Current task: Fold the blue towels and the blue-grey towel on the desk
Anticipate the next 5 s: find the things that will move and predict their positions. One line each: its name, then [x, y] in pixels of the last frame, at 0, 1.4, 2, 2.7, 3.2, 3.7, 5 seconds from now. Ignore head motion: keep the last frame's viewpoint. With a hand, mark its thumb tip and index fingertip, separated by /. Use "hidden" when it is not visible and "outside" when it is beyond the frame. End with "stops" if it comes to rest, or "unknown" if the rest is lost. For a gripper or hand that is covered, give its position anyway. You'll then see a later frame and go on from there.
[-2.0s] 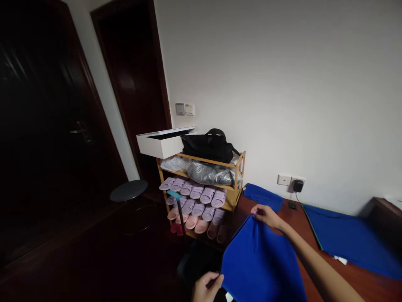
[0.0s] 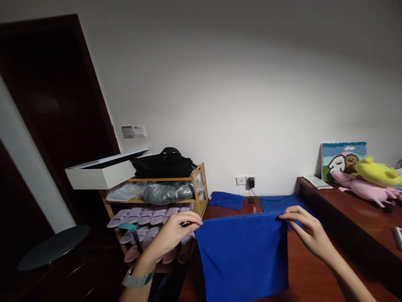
left hand: [202, 223]/[203, 226] [235, 241]/[237, 232] [235, 266]/[235, 255] [240, 271]/[239, 253] [259, 236]/[259, 229] [230, 233]/[229, 225] [230, 235]/[226, 227]
right hand: [289, 220]/[280, 219] [252, 257]/[256, 245] [260, 245]/[261, 234] [258, 236]/[261, 227] stops

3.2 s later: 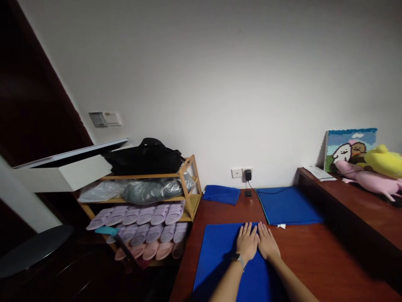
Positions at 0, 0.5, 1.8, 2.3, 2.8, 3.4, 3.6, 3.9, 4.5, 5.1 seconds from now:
left hand: [256, 236]/[256, 226] [225, 232]/[223, 223] [225, 234]/[220, 225] [215, 233]/[211, 224] [247, 236]/[246, 226] [218, 243]/[211, 232] [217, 243]/[210, 232] [217, 242]/[211, 231] [261, 251]/[258, 236] [215, 255]/[210, 241]
right hand: [257, 235]/[258, 225] [257, 234]/[259, 224] [257, 234]/[259, 224] [257, 234]/[259, 224] [257, 234]/[259, 224] [257, 234]/[260, 224] [258, 234]/[260, 224] [259, 247]/[261, 235] [260, 250]/[261, 236] [258, 246]/[261, 233]

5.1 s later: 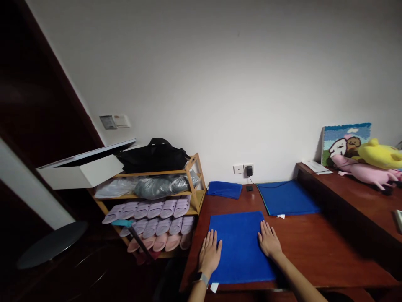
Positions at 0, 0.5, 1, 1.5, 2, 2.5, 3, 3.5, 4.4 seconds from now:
left hand: [220, 242]/[216, 231] [215, 240]/[216, 229] [258, 256]/[256, 240] [215, 261]/[210, 246] [213, 261]/[210, 245] [272, 270]/[270, 249] [222, 275]/[218, 256] [221, 276]/[217, 257] [256, 282]/[252, 261]
right hand: [260, 234]/[262, 223] [263, 252]/[265, 239] [264, 254]/[264, 240] [264, 252]/[266, 239] [266, 264]/[266, 249] [267, 268]/[263, 251] [266, 264]/[267, 249] [268, 274]/[268, 257] [268, 275]/[268, 256]

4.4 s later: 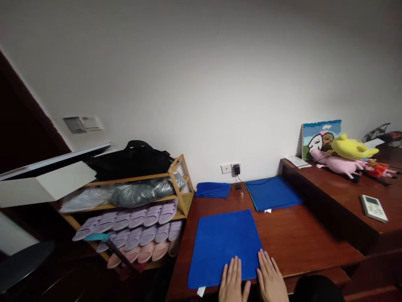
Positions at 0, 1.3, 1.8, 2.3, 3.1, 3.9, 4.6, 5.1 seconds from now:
left hand: [244, 280]/[240, 260] [223, 277]/[221, 261] [249, 260]/[246, 243] [207, 263]/[200, 249] [216, 255]/[210, 241] [219, 242]/[213, 231] [209, 246]/[201, 235] [234, 234]/[229, 221]
right hand: [256, 271]/[255, 252] [252, 256]/[253, 242] [254, 257]/[252, 243] [253, 257]/[253, 242] [249, 241]/[250, 229] [249, 240]/[251, 228] [247, 228]/[249, 219] [246, 228]/[248, 218]

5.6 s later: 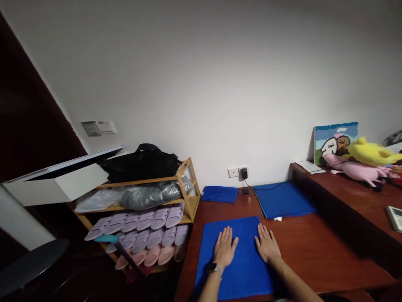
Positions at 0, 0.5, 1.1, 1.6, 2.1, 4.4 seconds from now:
left hand: [235, 239]/[231, 228] [217, 239]/[210, 229] [224, 236]/[220, 224] [240, 232]/[236, 223] [217, 231]/[210, 224] [203, 221]/[204, 217]
right hand: [256, 237]/[258, 226] [255, 234]/[257, 223] [252, 230]/[254, 220] [254, 230]/[255, 221] [253, 228]/[254, 219] [252, 226]/[254, 216]

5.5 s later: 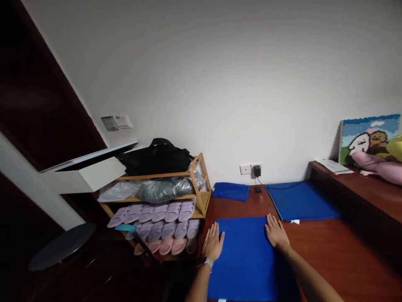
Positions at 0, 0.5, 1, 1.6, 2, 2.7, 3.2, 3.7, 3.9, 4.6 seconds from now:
left hand: [223, 231]/[219, 222] [222, 230]/[218, 221] [266, 227]/[262, 217] [228, 226]/[221, 218] [228, 227]/[222, 218] [257, 225]/[252, 215] [237, 226]/[232, 217] [229, 227]/[223, 218] [229, 227]/[223, 218] [267, 233]/[263, 222]
right hand: [266, 224]/[267, 214] [267, 228]/[268, 218] [267, 228]/[267, 217] [267, 227]/[268, 217] [265, 225]/[267, 215] [265, 224]/[266, 215] [265, 224]/[267, 214] [266, 226]/[267, 216] [267, 231]/[267, 220] [267, 233]/[267, 222]

